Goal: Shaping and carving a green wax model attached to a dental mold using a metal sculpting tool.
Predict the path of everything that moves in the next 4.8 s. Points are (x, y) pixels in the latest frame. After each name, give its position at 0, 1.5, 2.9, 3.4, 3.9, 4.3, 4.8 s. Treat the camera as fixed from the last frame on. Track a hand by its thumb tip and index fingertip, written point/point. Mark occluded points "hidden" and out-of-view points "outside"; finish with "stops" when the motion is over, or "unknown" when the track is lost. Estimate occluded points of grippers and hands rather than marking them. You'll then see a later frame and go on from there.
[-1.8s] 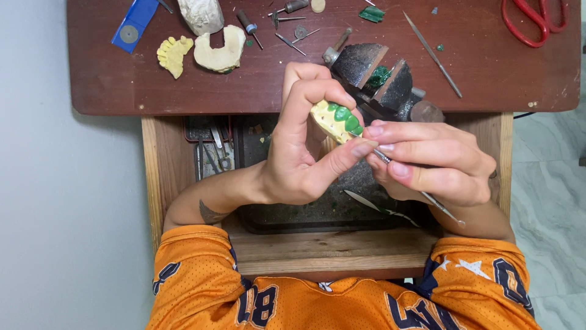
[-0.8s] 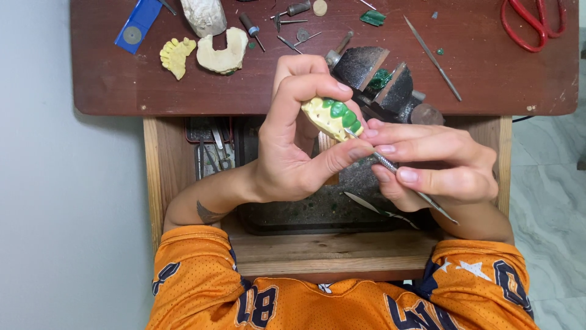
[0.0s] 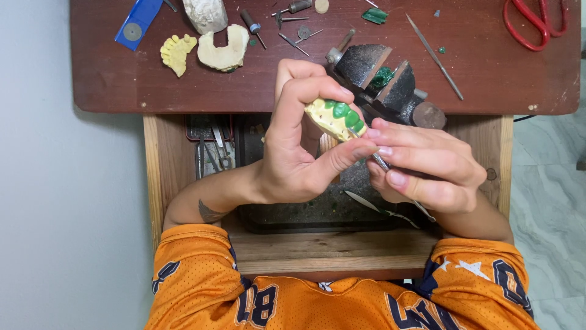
yellow dental mold with green wax teeth: (335, 119) (347, 117) (316, 158) (323, 173) (332, 165) (335, 177) (328, 164)
double-ended metal sculpting tool: (394, 175) (464, 178) (439, 174) (452, 168) (454, 165) (455, 167) (465, 149)
left hand: (368, 142)/(345, 91) (359, 125)/(375, 67) (324, 133)/(344, 127) (342, 167)/(344, 129) (342, 171)/(348, 137) (337, 189)/(365, 150) (322, 166)/(341, 119)
right hand: (371, 165)/(395, 178) (376, 187)/(421, 182) (387, 174)/(412, 163) (391, 168)/(417, 162) (405, 166)/(430, 159) (405, 171)/(428, 163) (424, 169)/(444, 150)

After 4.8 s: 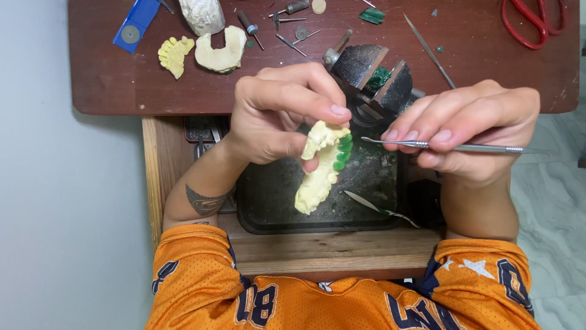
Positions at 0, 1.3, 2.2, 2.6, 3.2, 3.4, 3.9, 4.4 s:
left hand: (319, 165)/(337, 118) (335, 158)/(349, 119) (336, 151)/(354, 120) (337, 150)/(354, 121) (340, 156)/(357, 120) (337, 157)/(354, 124) (338, 157)/(359, 121) (341, 157)/(362, 125)
right hand: (421, 167)/(442, 148) (406, 169)/(453, 150) (402, 154)/(447, 149) (405, 151)/(445, 143) (413, 168)/(454, 156) (414, 167)/(454, 154) (422, 171)/(456, 156) (408, 169)/(445, 161)

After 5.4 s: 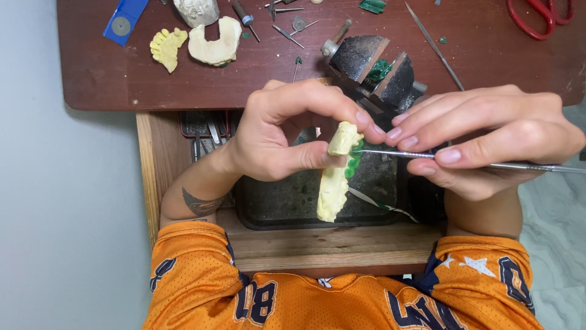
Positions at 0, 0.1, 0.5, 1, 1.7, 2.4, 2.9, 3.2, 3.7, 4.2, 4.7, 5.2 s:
yellow dental mold with green wax teeth: (339, 170) (341, 171) (343, 168) (344, 160) (348, 152) (334, 149) (331, 153) (331, 149) (331, 149) (330, 143) (340, 154) (340, 151)
double-ended metal sculpting tool: (471, 162) (470, 162) (477, 153) (479, 138) (477, 164) (454, 177) (444, 176) (438, 179) (432, 185) (433, 180) (449, 183) (416, 191)
left hand: (341, 159)/(357, 121) (340, 161)/(356, 125) (347, 156)/(367, 129) (347, 150)/(371, 122) (345, 151)/(344, 107) (331, 174)/(319, 111) (326, 170)/(318, 118) (327, 165)/(316, 112) (325, 165)/(313, 115) (327, 155)/(315, 103) (348, 161)/(343, 114) (344, 166)/(326, 127)
right hand: (410, 176)/(454, 163) (409, 177)/(453, 162) (405, 167)/(449, 160) (408, 151)/(452, 149) (417, 169)/(463, 159) (403, 176)/(440, 177) (403, 181)/(443, 183) (397, 179)/(435, 184) (391, 176)/(427, 191) (390, 169)/(424, 182) (400, 169)/(435, 176) (387, 179)/(404, 187)

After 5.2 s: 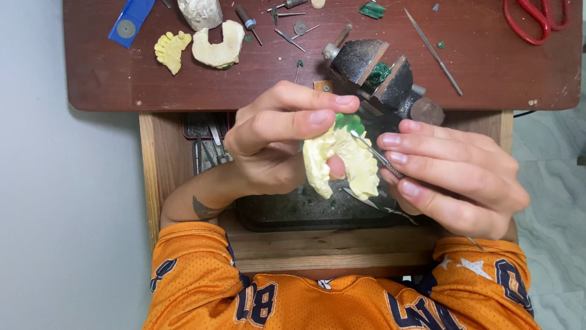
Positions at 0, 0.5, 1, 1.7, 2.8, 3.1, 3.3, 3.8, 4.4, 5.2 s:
yellow dental mold with green wax teeth: (341, 151) (340, 151) (340, 145) (364, 153) (368, 148) (368, 150) (367, 152) (367, 153) (367, 145) (358, 150)
double-ended metal sculpting tool: (417, 191) (413, 190) (414, 186) (472, 130) (456, 131) (455, 134) (454, 136) (453, 138) (466, 135) (480, 166)
left hand: (345, 166)/(327, 126) (344, 171)/(321, 126) (345, 161)/(324, 117) (374, 152)/(388, 127) (354, 145)/(387, 120) (355, 146)/(385, 124) (357, 149)/(385, 125) (361, 150)/(384, 126) (367, 140)/(387, 120) (376, 168)/(369, 135)
right hand: (387, 179)/(404, 187) (385, 184)/(402, 188) (385, 181)/(402, 184) (388, 157)/(456, 156) (380, 150)/(431, 157) (379, 154)/(427, 161) (380, 154)/(425, 164) (378, 154)/(426, 166) (379, 150)/(430, 162) (378, 148)/(430, 174)

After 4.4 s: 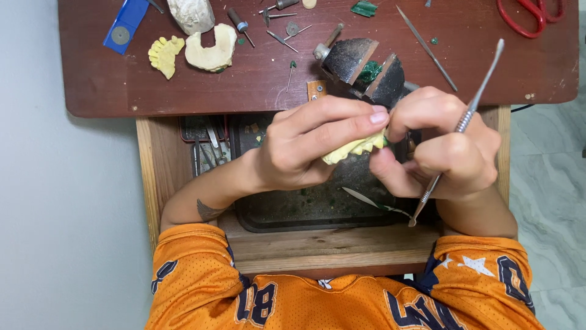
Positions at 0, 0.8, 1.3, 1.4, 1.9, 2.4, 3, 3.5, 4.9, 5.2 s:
yellow dental mold with green wax teeth: (359, 146) (350, 151) (352, 169) (352, 171) (349, 174) (343, 171) (325, 173) (319, 180) (319, 182) (332, 164)
double-ended metal sculpting tool: (457, 134) (470, 165) (466, 171) (463, 174) (451, 172) (472, 175) (446, 162) (438, 155) (442, 154) (437, 165)
left hand: (359, 141)/(377, 121) (368, 169)/(357, 137) (360, 193)/(382, 141) (365, 195)/(382, 146) (364, 192)/(376, 149) (355, 192)/(368, 145) (328, 203)/(349, 161) (334, 214)/(352, 169) (336, 179)/(341, 132) (348, 174)/(338, 116)
right hand: (372, 150)/(421, 162) (370, 149)/(421, 174) (371, 174)/(411, 184) (372, 176)/(411, 187) (364, 178)/(405, 187) (373, 189)/(426, 195) (417, 185)/(440, 164) (407, 180)/(430, 158) (409, 151)/(406, 143) (418, 165)/(393, 147)

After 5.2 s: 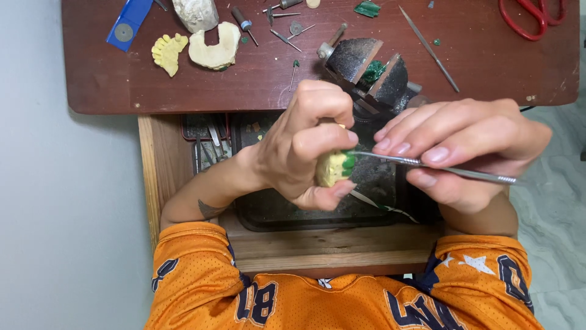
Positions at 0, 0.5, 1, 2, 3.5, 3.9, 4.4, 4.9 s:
yellow dental mold with green wax teeth: (335, 165) (334, 134) (331, 130) (333, 130) (332, 125) (334, 135) (337, 151) (338, 158)
double-ended metal sculpting tool: (440, 167) (435, 153) (431, 159) (420, 194) (399, 178) (402, 188) (421, 188) (425, 193)
left hand: (351, 175)/(341, 118) (365, 159)/(332, 103) (363, 145)/(334, 108) (367, 151)/(338, 101) (360, 142)/(333, 95) (363, 156)/(338, 107) (360, 161)/(342, 126) (359, 168)/(343, 137)
right hand: (421, 166)/(395, 148) (478, 187)/(412, 147) (400, 173)/(420, 157) (381, 182)/(399, 186) (365, 180)/(371, 179) (373, 183)/(386, 186) (387, 189)/(403, 193) (393, 195)/(416, 201)

